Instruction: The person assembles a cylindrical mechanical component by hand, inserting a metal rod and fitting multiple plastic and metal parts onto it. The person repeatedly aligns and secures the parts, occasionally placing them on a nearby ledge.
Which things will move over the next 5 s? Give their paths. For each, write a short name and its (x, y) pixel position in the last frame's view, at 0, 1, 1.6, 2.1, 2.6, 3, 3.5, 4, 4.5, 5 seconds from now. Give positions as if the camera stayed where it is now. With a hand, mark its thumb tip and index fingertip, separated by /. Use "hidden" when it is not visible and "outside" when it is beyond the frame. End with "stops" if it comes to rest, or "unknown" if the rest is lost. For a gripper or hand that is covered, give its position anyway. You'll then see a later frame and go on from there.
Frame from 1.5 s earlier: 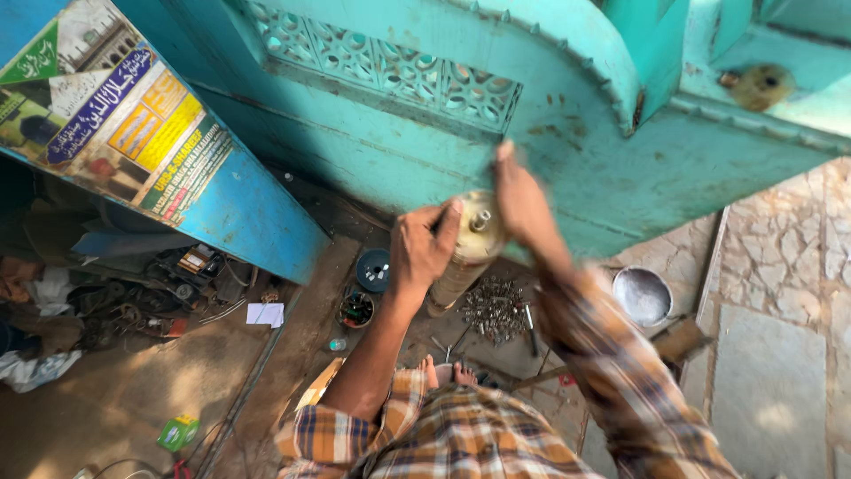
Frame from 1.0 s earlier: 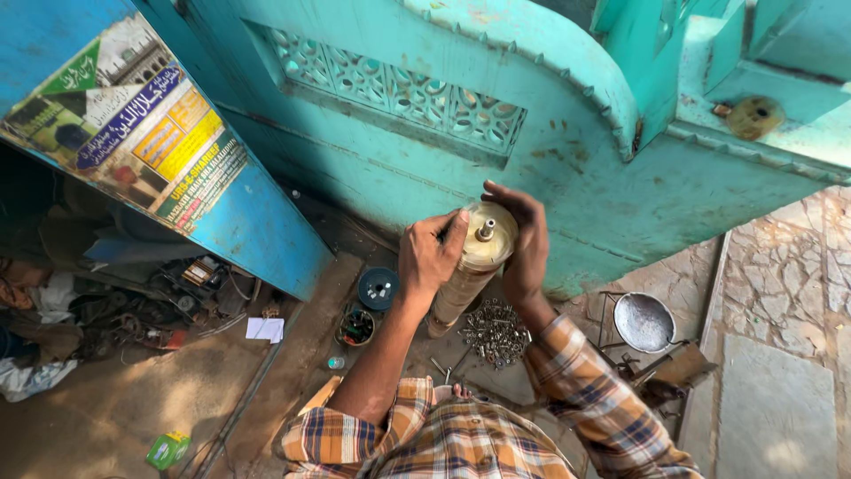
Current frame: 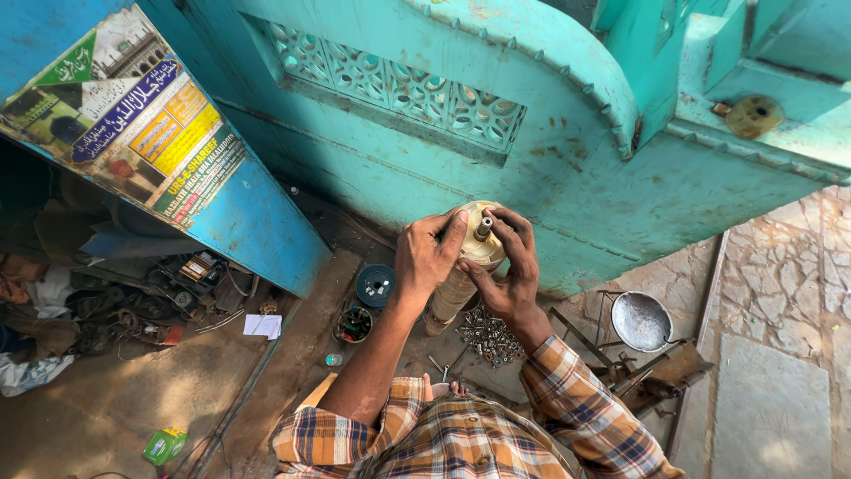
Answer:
long cylindrical pump stack with metal shaft: (457, 287) (451, 269) (452, 281) (454, 301) (455, 295) (457, 296) (456, 297) (456, 297) (461, 296) (463, 296)
handful of small bushings and spacers: hidden (410, 299) (439, 260) (465, 223) (463, 230) (467, 227) hidden hidden hidden hidden
left hand: (464, 212)/(464, 205) (408, 311)/(414, 277) (412, 266)/(435, 247) (504, 234)/(482, 209) (494, 242)/(498, 208) (487, 241)/(506, 208) (494, 238)/(502, 209) (491, 234)/(499, 212) (498, 234)/(493, 208) (482, 212)/(486, 205)
right hand: (460, 260)/(487, 215) (455, 262)/(484, 216) (455, 261)/(483, 215) (461, 255)/(482, 222) (455, 258)/(489, 222) (454, 258)/(508, 221) stops

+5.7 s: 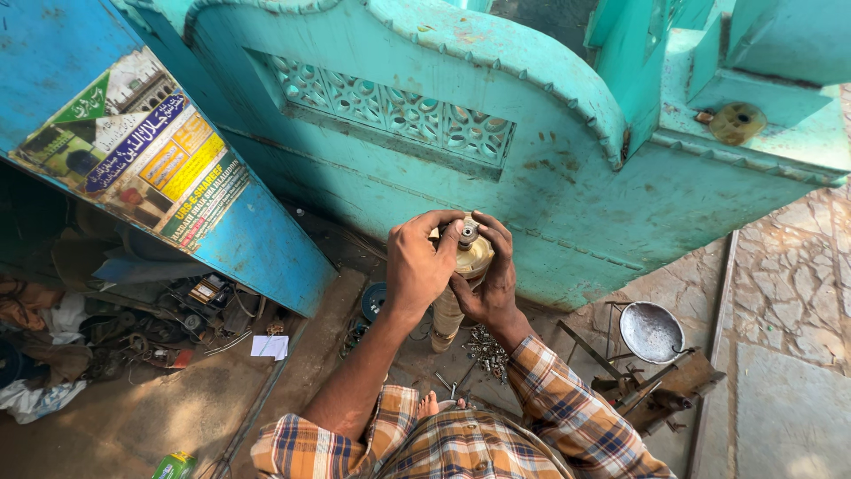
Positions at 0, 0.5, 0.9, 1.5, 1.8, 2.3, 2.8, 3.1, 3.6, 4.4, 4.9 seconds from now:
long cylindrical pump stack with metal shaft: (451, 303) (451, 299) (452, 297) (447, 295) (448, 295) (453, 300) (455, 302) (453, 301) (448, 296) (451, 293) (441, 285)
handful of small bushings and spacers: hidden hidden hidden hidden hidden hidden hidden hidden (452, 230) (455, 221) (410, 280)
left hand: (461, 223)/(461, 215) (458, 237)/(461, 219) (455, 247)/(460, 227) (459, 243)/(461, 226) (462, 243)/(462, 226) (470, 251)/(468, 221) (477, 246)/(472, 223) (480, 243)/(474, 217) (483, 242)/(473, 216) (480, 223)/(468, 199) (409, 250)/(409, 259)

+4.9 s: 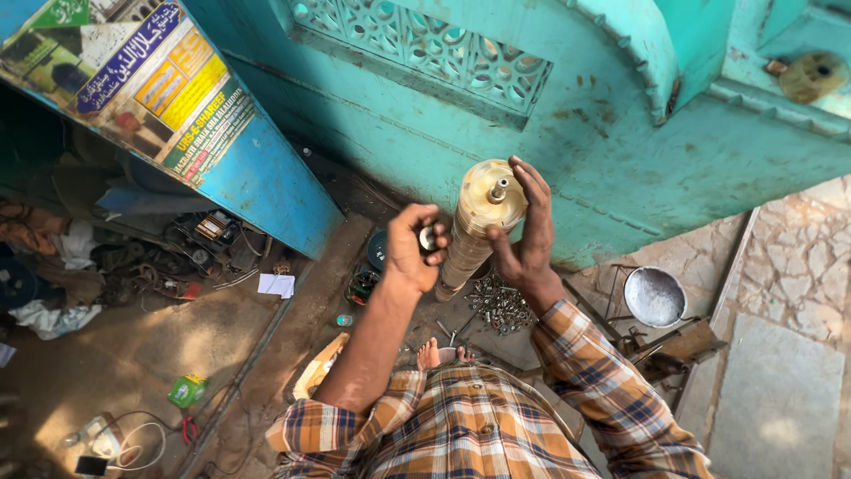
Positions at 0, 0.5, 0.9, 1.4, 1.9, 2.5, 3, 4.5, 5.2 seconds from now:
long cylindrical pump stack with metal shaft: (467, 247) (460, 265) (476, 241) (472, 249) (485, 251) stops
cream plastic diffuser cup: (495, 194) (489, 205) (517, 160) (570, 152) (569, 160) (564, 159) stops
handful of small bushings and spacers: (428, 238) hidden hidden hidden hidden (475, 190) hidden (469, 207) (456, 211)
left hand: (430, 206)/(429, 216) (501, 240)/(469, 174) (513, 236)/(477, 189) (498, 228)/(480, 178) (499, 204)/(505, 178) (512, 199)/(503, 170) (515, 184)/(512, 164) (473, 171)/(493, 188) (452, 188)/(475, 179)
right hand: (483, 221)/(521, 166) (469, 243)/(493, 152) (526, 195)/(519, 131) (616, 166)/(554, 135) (603, 177)/(558, 146) (595, 174)/(559, 146) stops

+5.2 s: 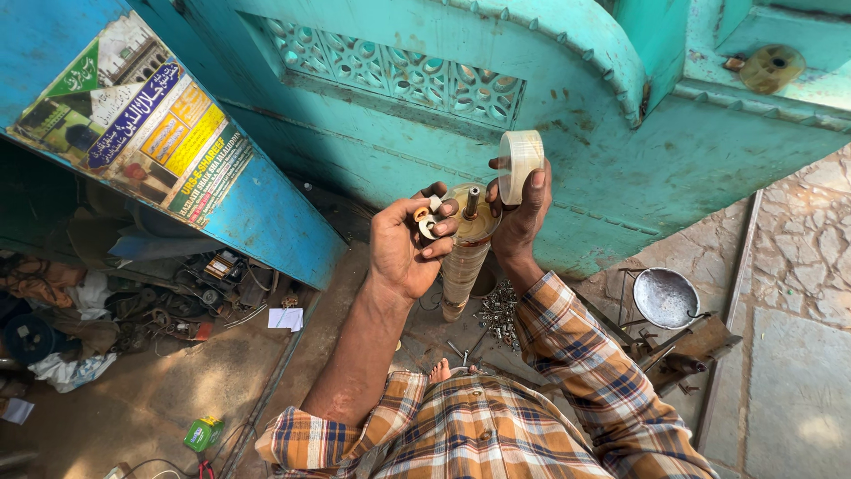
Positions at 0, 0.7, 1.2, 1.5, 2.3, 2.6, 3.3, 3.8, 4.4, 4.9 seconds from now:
cream plastic diffuser cup: (521, 166) (519, 166) (518, 168) (520, 169) (518, 167) (516, 168) (518, 169) (475, 191) (472, 200) (471, 206)
handful of small bushings and spacers: (427, 221) (437, 192) (447, 196) (452, 196) (430, 197) (417, 182) (455, 197) hidden hidden hidden
left hand: (420, 200)/(441, 189) (470, 183)/(464, 177) (480, 197)/(478, 180) (481, 201)/(484, 183) (463, 200)/(459, 187) (432, 177)/(436, 170) (482, 198)/(474, 183) (463, 220)/(457, 192) (449, 186)/(448, 182) (449, 188)/(449, 182)
right hand: (546, 176)/(517, 153) (543, 175)/(514, 151) (544, 179)/(515, 152) (544, 178)/(515, 153) (540, 181)/(514, 154) (540, 179)/(512, 155) (546, 181)/(516, 155) (468, 222)/(487, 146) (453, 240)/(478, 160) (450, 243)/(475, 180)

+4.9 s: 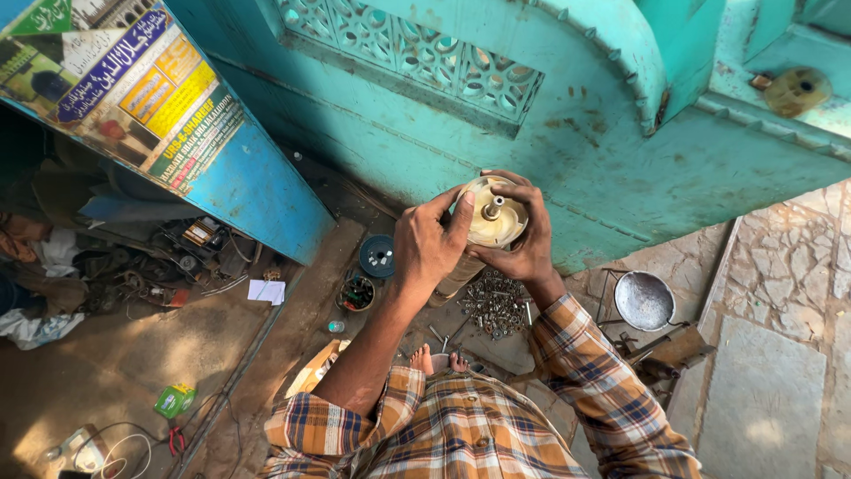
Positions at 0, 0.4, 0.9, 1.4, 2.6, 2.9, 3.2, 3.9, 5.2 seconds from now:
long cylindrical pump stack with metal shaft: (461, 273) (467, 261) (469, 265) (464, 264) (480, 261) (471, 261) (476, 260) (487, 264) (481, 259)
left hand: (472, 193)/(469, 184) (471, 195)/(473, 183) (465, 198)/(466, 186) (468, 197)/(458, 190) (445, 241)/(518, 255) (442, 237)/(511, 253) (450, 243)/(512, 259) (460, 248)/(521, 264) (459, 243)/(511, 263)
right hand: (465, 249)/(498, 186) (461, 244)/(508, 197) (533, 117)/(509, 142) (555, 173)/(531, 147) (516, 295)/(516, 277) (511, 282)/(520, 273) (534, 276)/(537, 273) (565, 284)/(554, 275) (521, 220)/(527, 197)

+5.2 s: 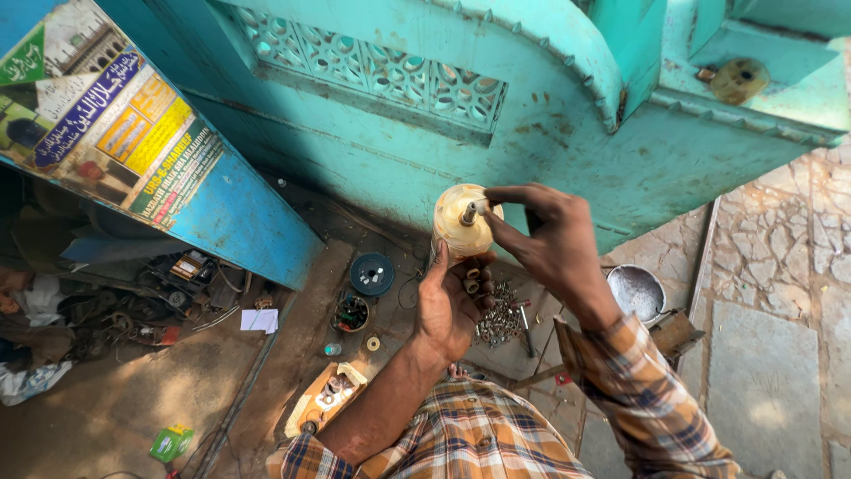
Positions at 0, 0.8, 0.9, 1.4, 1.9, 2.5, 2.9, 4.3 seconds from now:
long cylindrical pump stack with metal shaft: (459, 258) (449, 256) (449, 256) (446, 256) (433, 257) (457, 258) (469, 247) (443, 270)
cream plastic diffuser cup: (467, 220) (460, 217) (461, 218) (461, 218) (456, 215) (450, 222) (440, 241) (449, 216)
handful of small bushings and spacers: (472, 281) (472, 277) (472, 277) (469, 280) (453, 303) hidden hidden (430, 225)
left hand: (437, 244)/(488, 259) (418, 237)/(491, 252) (420, 238)/(491, 253) (428, 240)/(488, 254) (423, 258)/(456, 291) (483, 249)/(428, 184) (486, 262)/(435, 208) (368, 215)/(429, 192)
right hand: (491, 216)/(494, 195) (476, 217)/(458, 199) (474, 215)/(456, 199) (471, 217)/(458, 203) (469, 216)/(465, 199) (467, 230)/(455, 199) (668, 128)/(674, 126) (442, 237)/(452, 216)

